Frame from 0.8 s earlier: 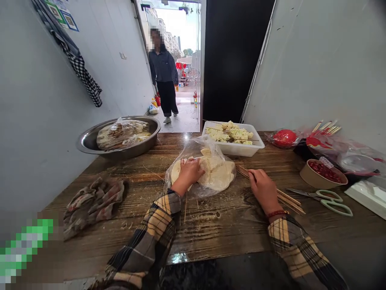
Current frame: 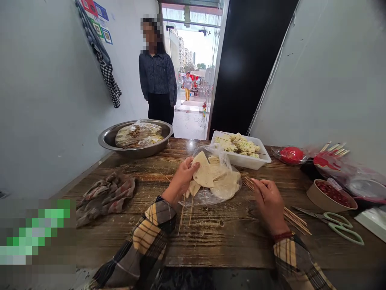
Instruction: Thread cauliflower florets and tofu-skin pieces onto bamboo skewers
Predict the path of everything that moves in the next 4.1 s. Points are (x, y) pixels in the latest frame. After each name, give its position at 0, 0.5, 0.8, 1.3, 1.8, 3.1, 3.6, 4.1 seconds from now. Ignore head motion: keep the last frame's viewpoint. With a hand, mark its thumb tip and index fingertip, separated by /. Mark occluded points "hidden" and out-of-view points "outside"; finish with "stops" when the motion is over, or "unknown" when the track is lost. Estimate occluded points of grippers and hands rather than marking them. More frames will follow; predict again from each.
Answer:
triangular tofu-skin piece: (203, 170) (193, 167) (194, 167) (193, 165) (193, 165) (200, 169) (199, 171) (202, 174)
bamboo skewer: (252, 184) (212, 171) (208, 182) (207, 184) (207, 185) (209, 184) stops
left hand: (203, 163)/(199, 163) (195, 166)/(192, 161) (196, 165)/(192, 162) (192, 163)/(188, 160) (193, 163)/(190, 159) (202, 168)/(199, 165) (198, 167)/(197, 165) (203, 171)/(202, 169)
right hand: (255, 187)/(251, 178) (215, 183)/(210, 177) (213, 189)/(207, 185) (211, 191)/(206, 187) (210, 191)/(205, 188) (211, 187)/(207, 187) stops

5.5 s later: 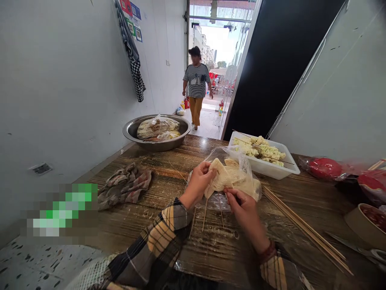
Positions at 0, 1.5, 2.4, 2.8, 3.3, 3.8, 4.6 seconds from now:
triangular tofu-skin piece: (220, 175) (214, 177) (207, 170) (208, 171) (201, 175) (204, 177) (191, 177)
bamboo skewer: (226, 189) (225, 189) (219, 189) (219, 189) (216, 193) (217, 193) (214, 197)
left hand: (218, 169)/(215, 169) (217, 168)/(219, 169) (216, 169)/(216, 164) (216, 168)/(216, 164) (206, 161)/(207, 161) (208, 162)/(209, 162) (191, 153)/(191, 153)
right hand: (229, 193)/(223, 192) (226, 189)/(223, 192) (223, 196)/(218, 195) (222, 195)/(218, 194) (220, 199)/(215, 198) (220, 198)/(216, 196) (214, 188)/(213, 188)

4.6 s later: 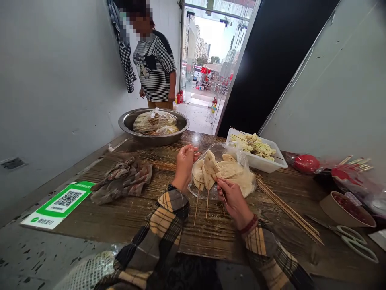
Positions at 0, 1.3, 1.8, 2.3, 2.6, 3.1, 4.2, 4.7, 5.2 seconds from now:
triangular tofu-skin piece: (210, 166) (202, 167) (206, 165) stops
bamboo skewer: (219, 187) (202, 196) (200, 202) (200, 202) (200, 202) (200, 202) hidden hidden hidden
left hand: (195, 148)/(194, 148) (197, 155)/(198, 158) (209, 162)/(205, 153) (206, 156)/(203, 151) (204, 151)/(201, 148) (209, 152)/(207, 150) (227, 170)/(226, 169) (228, 172)/(228, 161) (230, 164)/(229, 163)
right hand: (218, 180)/(216, 180) (197, 180)/(200, 185) (229, 185)/(226, 188) (276, 197)/(273, 194) (274, 196)/(273, 197) (274, 195)/(275, 198) (273, 193)/(274, 198) (275, 194)/(276, 199) (283, 190)/(280, 190)

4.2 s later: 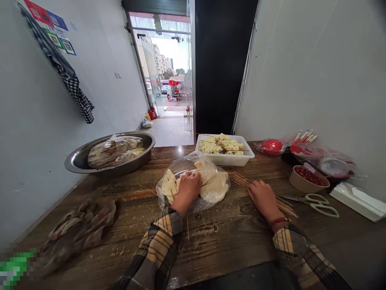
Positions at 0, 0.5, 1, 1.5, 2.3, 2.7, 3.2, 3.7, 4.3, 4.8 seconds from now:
rounded tofu-skin piece: (206, 175) (204, 174) (199, 175) (186, 177) (183, 176) (183, 175) (181, 175) (184, 177) (187, 178) (187, 181)
bamboo skewer: hidden hidden (249, 183) (236, 176) (207, 185) (204, 191) (199, 195) stops
left hand: (200, 181)/(200, 180) (202, 182)/(201, 171) (198, 175)/(198, 174) (185, 176)/(183, 171) (184, 177)/(181, 172) (184, 176)/(179, 171) (182, 176)/(177, 171) (185, 177)/(181, 172) (187, 179)/(183, 173) (185, 179)/(184, 175)
right hand: (249, 189)/(251, 193) (250, 190)/(252, 193) (254, 183)/(254, 184) (240, 181)/(235, 177) (214, 190)/(211, 192) (211, 197)/(204, 197) (209, 201)/(200, 196) stops

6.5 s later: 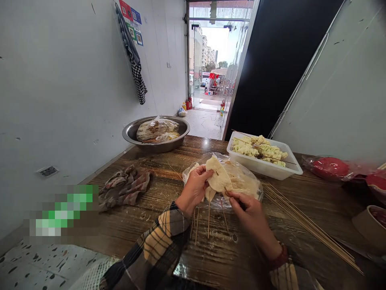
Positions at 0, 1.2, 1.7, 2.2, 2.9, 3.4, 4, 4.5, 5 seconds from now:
rounded tofu-skin piece: (218, 175) (218, 179) (217, 181) (220, 181) (220, 182) (215, 175) (212, 172) (215, 176) (220, 202)
bamboo skewer: (227, 192) (227, 194) (226, 195) (228, 196) (227, 197) (224, 194) (222, 194) (225, 196) (232, 224)
left hand: (217, 171)/(214, 168) (214, 168)/(213, 169) (215, 171)/(214, 172) (219, 173)/(217, 174) (218, 171)/(217, 170) (215, 167)/(216, 166) (211, 164)/(211, 163) (212, 164)/(213, 163) (203, 167)/(202, 159)
right hand: (231, 200)/(225, 195) (229, 198)/(226, 198) (230, 198)/(226, 199) (228, 197)/(227, 200) (228, 197)/(227, 202) (226, 199)/(223, 198) (225, 200)/(221, 199) (228, 201)/(224, 198) (240, 227)/(237, 224)

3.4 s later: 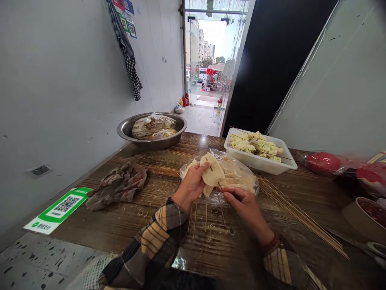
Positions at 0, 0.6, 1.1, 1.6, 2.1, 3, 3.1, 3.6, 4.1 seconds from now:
rounded tofu-skin piece: (212, 171) (210, 168) (212, 171) (218, 197) (200, 175) (207, 173) stops
bamboo skewer: (221, 189) (219, 189) (222, 191) (229, 218) (200, 207) (209, 210) (209, 210) (209, 210) hidden
left hand: (212, 163)/(214, 162) (209, 160)/(208, 159) (209, 160)/(210, 160) (201, 164)/(199, 156) (198, 161)/(197, 154) (207, 159)/(206, 155) (208, 160)/(208, 157) (220, 172)/(223, 171) (229, 185)/(228, 188)
right hand: (224, 194)/(220, 194) (222, 195)/(218, 194) (225, 196)/(221, 194) (237, 221)/(234, 218) (205, 187)/(205, 189) (283, 202)/(281, 201) (282, 201)/(281, 203) (281, 199)/(284, 202) (261, 185)/(257, 183)

